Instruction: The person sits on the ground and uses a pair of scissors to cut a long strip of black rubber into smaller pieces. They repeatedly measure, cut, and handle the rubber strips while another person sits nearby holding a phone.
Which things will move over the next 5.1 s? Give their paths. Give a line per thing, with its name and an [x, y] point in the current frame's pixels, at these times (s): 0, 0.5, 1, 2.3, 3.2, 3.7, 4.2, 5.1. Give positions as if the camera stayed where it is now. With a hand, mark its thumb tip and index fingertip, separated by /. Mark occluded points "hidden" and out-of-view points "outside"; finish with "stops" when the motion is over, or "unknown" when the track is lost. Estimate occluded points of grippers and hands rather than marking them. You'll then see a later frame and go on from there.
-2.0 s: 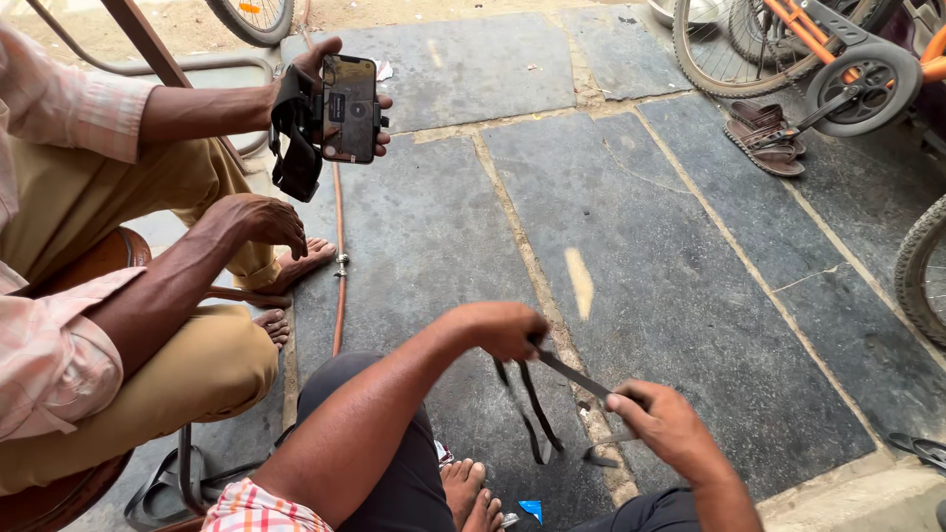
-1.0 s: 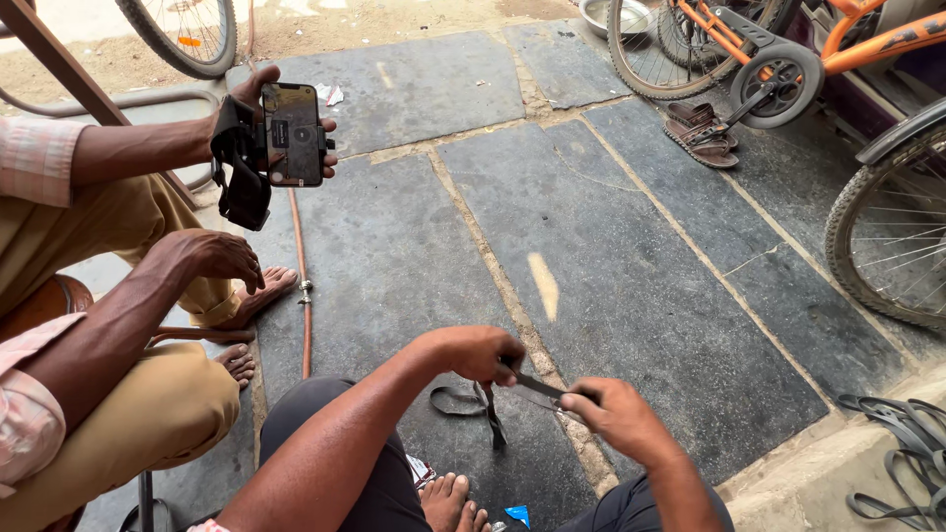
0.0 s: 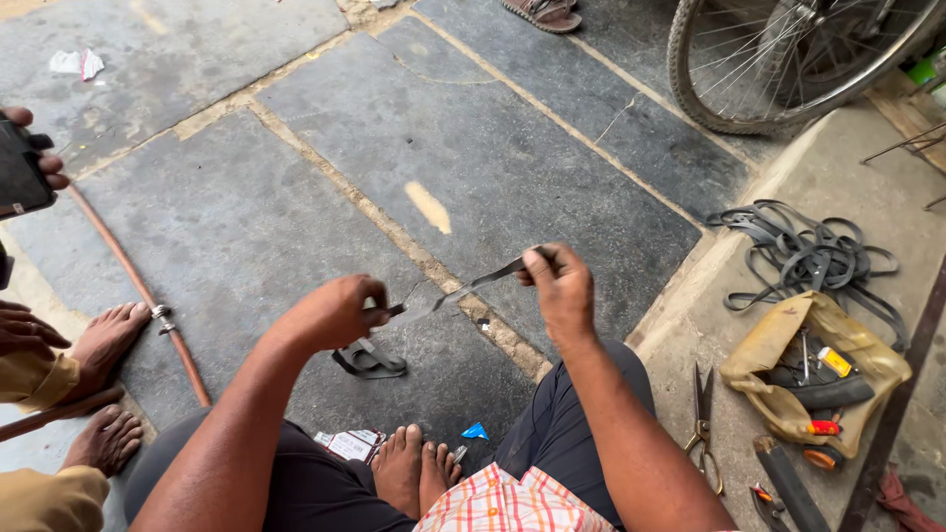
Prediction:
long black rubber strip: [458, 293] [437, 298] [431, 297] [529, 258] [551, 286] [562, 289] [561, 297] [380, 320]
left hand: [388, 318]/[380, 315] [431, 295]/[425, 308] [425, 299]/[420, 311] [282, 222]/[272, 227] [259, 234]/[263, 199] [284, 242]/[276, 205] [297, 234]/[280, 186] [479, 302]/[487, 287]
right hand: [529, 256]/[527, 260] [453, 278]/[440, 286] [451, 285]/[437, 284] [793, 271]/[796, 267] [796, 306]/[794, 299] [787, 294]/[788, 290] [790, 280]/[793, 276] [475, 348]/[473, 338]

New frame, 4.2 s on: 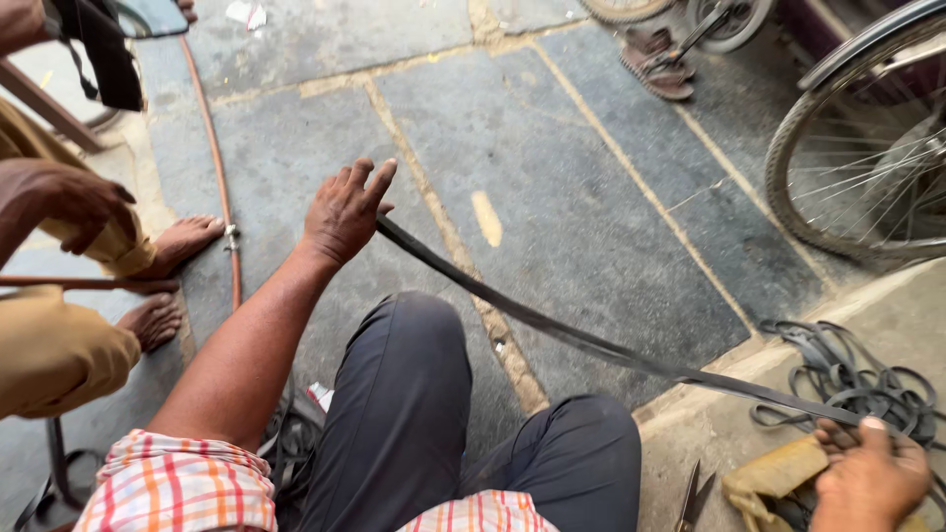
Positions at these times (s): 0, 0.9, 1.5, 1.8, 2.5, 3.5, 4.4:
long black rubber strip: [606, 350] [432, 306] [437, 319] [427, 319] [428, 323] [493, 329] [415, 305]
left hand: [389, 209]/[392, 163] [527, 320]/[538, 312] [514, 353]/[523, 375] [516, 364]/[529, 381] [516, 374]/[523, 395] [471, 306]/[487, 312] [468, 314]/[478, 287]
right hand: [870, 427]/[875, 425] [507, 364]/[509, 354] [523, 346]/[521, 348] [522, 351]/[524, 359] [528, 355]/[530, 367] outside [787, 518]/outside

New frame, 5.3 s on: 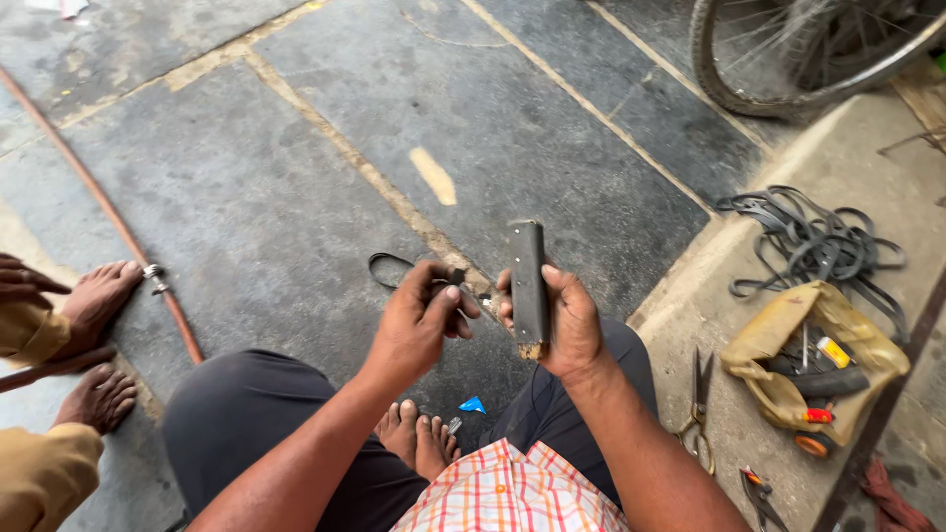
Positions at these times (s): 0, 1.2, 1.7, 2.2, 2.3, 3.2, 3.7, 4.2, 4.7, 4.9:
long black rubber strip: [406, 272] [403, 282] [392, 282] [367, 298] [362, 298] [380, 291] [385, 284] [386, 289] stops
dark grey wrapped wooden block: [528, 288] [549, 316] [540, 301] [537, 301] [534, 298] [537, 304] [535, 298] [528, 287] [553, 277] [558, 277]
left hand: [453, 290]/[461, 283] [466, 303]/[477, 267] [457, 295]/[469, 278] [440, 286]/[451, 272] [445, 291]/[457, 275] [453, 293]/[462, 279] [441, 285]/[450, 271] [447, 288]/[455, 277] [445, 291]/[453, 278] [438, 287]/[447, 271]
right hand: [551, 268]/[511, 250] [558, 302]/[551, 259] [556, 285]/[531, 253] [558, 287]/[535, 252] [552, 285]/[526, 254] [557, 289]/[530, 256] [554, 284]/[527, 253] [539, 276]/[522, 238] [563, 266]/[552, 229] [570, 267]/[555, 230]

